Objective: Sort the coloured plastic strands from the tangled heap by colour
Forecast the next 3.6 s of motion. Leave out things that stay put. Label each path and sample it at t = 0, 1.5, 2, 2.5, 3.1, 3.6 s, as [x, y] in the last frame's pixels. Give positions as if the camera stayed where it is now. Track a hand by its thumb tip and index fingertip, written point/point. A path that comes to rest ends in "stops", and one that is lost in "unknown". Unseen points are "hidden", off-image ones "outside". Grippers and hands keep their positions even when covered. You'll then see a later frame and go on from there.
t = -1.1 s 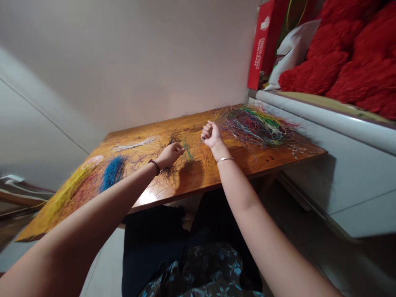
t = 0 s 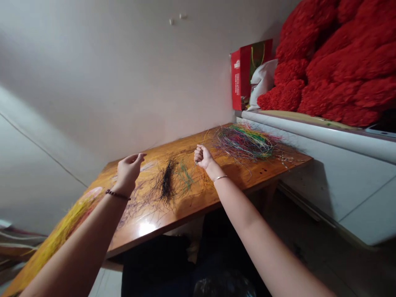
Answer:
left hand: [145, 155]/[145, 155] [149, 199]/[151, 197] [149, 201]/[149, 198] [153, 200]/[153, 198] [154, 199]/[152, 197] unknown

